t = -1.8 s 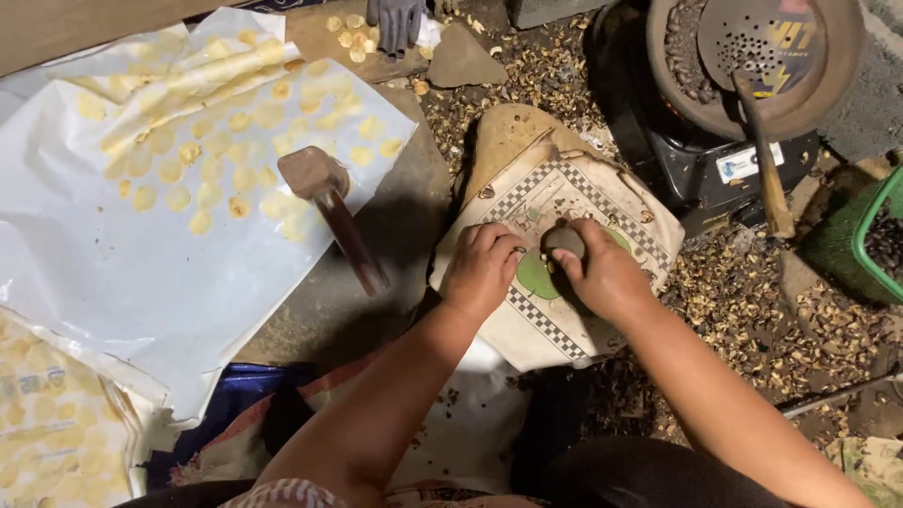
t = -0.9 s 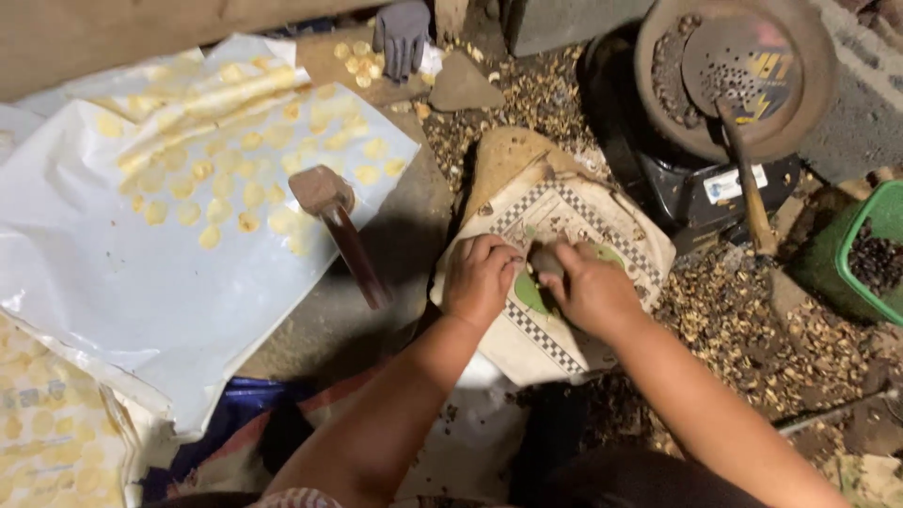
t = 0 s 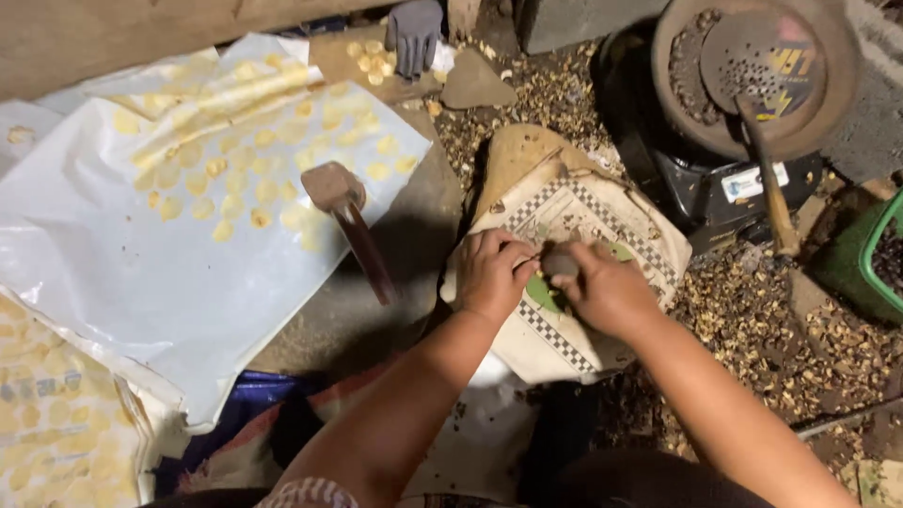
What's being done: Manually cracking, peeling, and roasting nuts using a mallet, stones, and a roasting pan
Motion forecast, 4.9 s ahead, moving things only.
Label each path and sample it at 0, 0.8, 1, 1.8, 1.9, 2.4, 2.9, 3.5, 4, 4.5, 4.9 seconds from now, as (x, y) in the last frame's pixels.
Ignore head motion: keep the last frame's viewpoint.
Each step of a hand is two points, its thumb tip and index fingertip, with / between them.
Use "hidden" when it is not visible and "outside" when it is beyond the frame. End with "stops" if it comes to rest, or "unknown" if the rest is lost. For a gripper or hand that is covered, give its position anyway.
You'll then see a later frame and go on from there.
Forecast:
round grey stone: (560, 261) (547, 260) (543, 252) (587, 248) (587, 249) (572, 245) (609, 244) (625, 253) stops
handful of pale nut kernels: hidden hidden hidden (556, 286) (556, 286) (556, 286) (556, 286) (556, 286) (554, 283) (532, 280) (489, 285)
left hand: (534, 269)/(528, 254) (520, 265)/(517, 252) (522, 271)/(516, 245) (551, 263)/(544, 250) (550, 266)/(543, 246) (542, 302)/(517, 241) (505, 269)/(500, 236) (518, 308)/(519, 295) (537, 287)/(540, 273) (506, 268)/(514, 263) (482, 261)/(492, 263)
right hand: (561, 287)/(563, 252) (551, 276)/(551, 245) (541, 273)/(546, 238) (584, 268)/(600, 236) (584, 266)/(599, 234) (569, 263)/(579, 238) (588, 280)/(591, 247) (575, 294)/(582, 283) (559, 284)/(560, 277) (549, 288)/(548, 276) (522, 267)/(522, 253)

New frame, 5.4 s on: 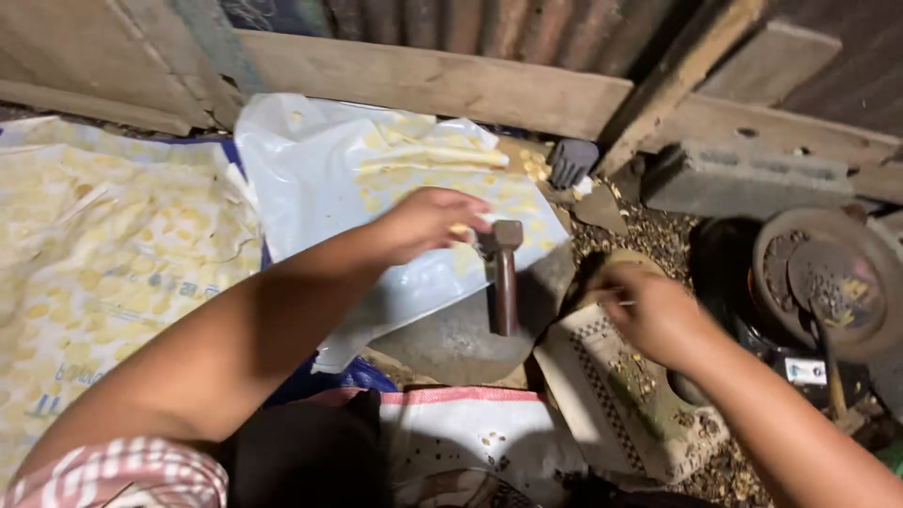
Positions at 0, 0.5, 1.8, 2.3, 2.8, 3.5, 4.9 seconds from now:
metal mallet with brown handle: (504, 255) (519, 242) (476, 269) (448, 271) (455, 273) (454, 266) (442, 218)
handful of pale nut kernels: (460, 230) (424, 265) (399, 260) (379, 254) (359, 247) hidden hidden
left hand: (475, 216)/(487, 215) (443, 284)/(447, 278) (427, 281)/(423, 275) (399, 258)/(395, 257) (390, 261)/(390, 258) (406, 252)/(406, 248) (379, 259)/(383, 250)
right hand: (610, 301)/(607, 289) (498, 251)/(524, 258) (459, 285)/(482, 292) (437, 292)/(468, 291) (440, 292)/(471, 298) (443, 282)/(468, 290) (424, 247)/(454, 254)

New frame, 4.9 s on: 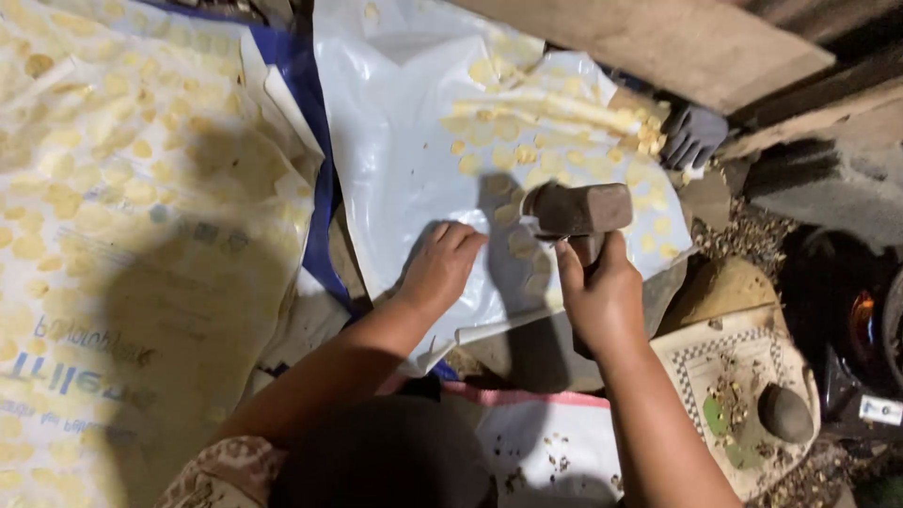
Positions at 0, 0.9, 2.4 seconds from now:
metal mallet with brown handle: (584, 226) (543, 276) (544, 320)
left hand: (479, 257)/(486, 246) (463, 303)/(465, 276) (457, 283)/(466, 257)
right hand: (554, 260)/(584, 271) (533, 309)/(560, 308) (537, 343)/(557, 346)

